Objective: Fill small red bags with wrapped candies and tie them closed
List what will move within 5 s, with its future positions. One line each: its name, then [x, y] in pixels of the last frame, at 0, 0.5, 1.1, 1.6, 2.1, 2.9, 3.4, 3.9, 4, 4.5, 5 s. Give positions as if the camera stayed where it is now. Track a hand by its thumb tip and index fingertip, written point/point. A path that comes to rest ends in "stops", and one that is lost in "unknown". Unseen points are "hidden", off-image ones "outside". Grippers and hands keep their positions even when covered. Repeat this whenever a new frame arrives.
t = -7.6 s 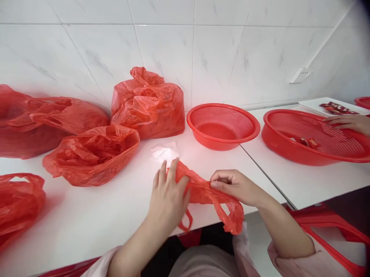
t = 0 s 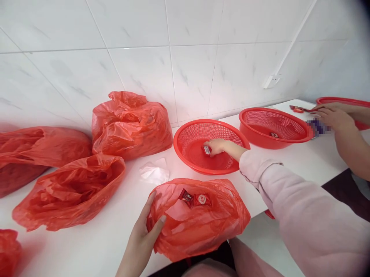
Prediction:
small red plastic bag: [197, 218] [198, 218] [189, 216] [189, 217] [190, 215] [191, 217] [190, 217] [186, 219] [187, 219] [186, 223] [169, 241]
red candy packet with white strip: [208, 149] [192, 189] [175, 209] [175, 209] [175, 209] [175, 209] [175, 209] [175, 209] [175, 209] [175, 209] hidden
white and red candy packet: [218, 147] [218, 147] [214, 145] [211, 143] [200, 153] [195, 205] [195, 205] [195, 205] [195, 205] [195, 205] hidden
small orange-red wrapped candy: [222, 144] [222, 144] [222, 144] [222, 144] [213, 150] [196, 161] [197, 160] [189, 209] [189, 209] [189, 209] hidden
left hand: [163, 211]/[154, 193] [164, 208]/[156, 188] [160, 212]/[152, 191] [160, 213]/[150, 192] [160, 211]/[150, 191] [160, 214]/[150, 193] [159, 213]/[149, 193] [159, 217]/[149, 194] [158, 219]/[149, 195] [148, 247]/[145, 246] [76, 220]/[90, 197]
right hand: [210, 157]/[202, 147] [192, 186]/[186, 192] [194, 151]/[194, 150] [209, 149]/[210, 148] [201, 149]/[204, 160] [193, 163]/[195, 166] [198, 164]/[192, 155] [203, 192]/[193, 187] [209, 189]/[200, 184] [231, 198]/[237, 205] [234, 152]/[236, 158]

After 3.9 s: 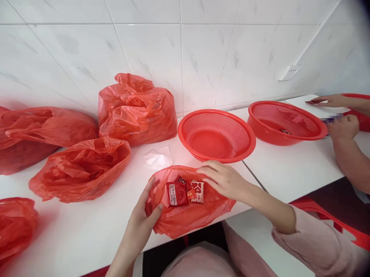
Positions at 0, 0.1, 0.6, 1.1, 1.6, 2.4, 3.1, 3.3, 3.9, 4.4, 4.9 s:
small red plastic bag: [188, 202] [189, 203] [187, 206] [176, 215] [180, 217] [182, 197] [181, 196] [180, 202] [186, 207] stops
left hand: [162, 199]/[153, 178] [161, 200]/[153, 179] [151, 223]/[149, 223] [88, 188]/[100, 169] [187, 161]/[174, 177] [167, 172]/[180, 169] [145, 203]/[157, 196] [164, 194]/[171, 182] [169, 200]/[176, 190] [169, 203]/[177, 188] [146, 210]/[141, 230]
right hand: [206, 179]/[196, 175] [212, 177]/[204, 172] [233, 187]/[239, 194] [246, 137]/[247, 145] [172, 166]/[166, 166] [183, 159]/[172, 154] [215, 167]/[210, 174] [195, 177]/[192, 176] [197, 181]/[197, 184] [193, 183]/[195, 189] [212, 174]/[219, 183]

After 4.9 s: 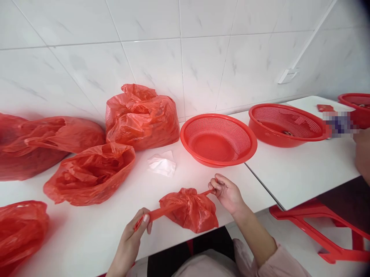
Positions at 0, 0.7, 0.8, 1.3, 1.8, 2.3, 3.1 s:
small red plastic bag: [191, 210] [185, 217] [186, 215] [187, 207] [186, 209] [184, 208] [181, 211]
left hand: [150, 212]/[145, 232] [185, 189]/[192, 198] [183, 189]/[190, 194] [187, 202]/[186, 201] [184, 198]/[177, 190] [184, 193]/[180, 187] [178, 191]/[178, 190]
right hand: [214, 176]/[221, 185] [176, 179]/[177, 180] [181, 175]/[181, 177] [195, 198]/[192, 194] [188, 200]/[181, 193] unknown

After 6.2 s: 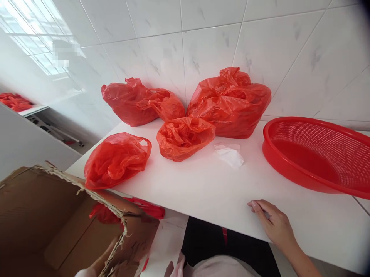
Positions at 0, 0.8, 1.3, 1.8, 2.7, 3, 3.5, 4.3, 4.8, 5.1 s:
small red plastic bag: hidden hidden hidden hidden hidden hidden hidden hidden [190, 129] [217, 122]
red plastic colander basket: outside outside outside outside outside outside outside [350, 158] stops
red plastic colander basket: [321, 155] [321, 155] [321, 155] [321, 155] outside outside stops
right hand: [253, 206]/[249, 208] [252, 204]/[248, 207] [257, 202]/[248, 196] outside unknown

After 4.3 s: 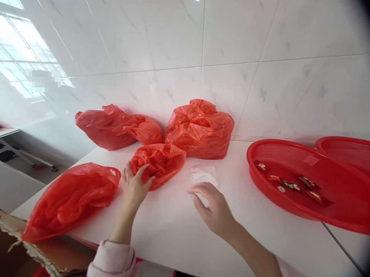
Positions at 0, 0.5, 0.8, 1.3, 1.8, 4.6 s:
small red plastic bag: hidden [161, 158] [184, 151] [205, 218] [235, 234] [259, 248]
red candy with round label: [281, 189] [281, 189] [281, 189] [281, 189] [281, 189] [256, 229]
left hand: [153, 175]/[148, 166] [146, 169]/[150, 162] [146, 165]/[149, 159] [191, 202]/[192, 198] [201, 217]/[202, 215] [230, 225]/[222, 207]
right hand: [194, 195]/[188, 195] [171, 155]/[172, 156] [200, 155]/[197, 156] [227, 212]/[215, 209] [304, 250]/[292, 238] [272, 229]/[258, 218]

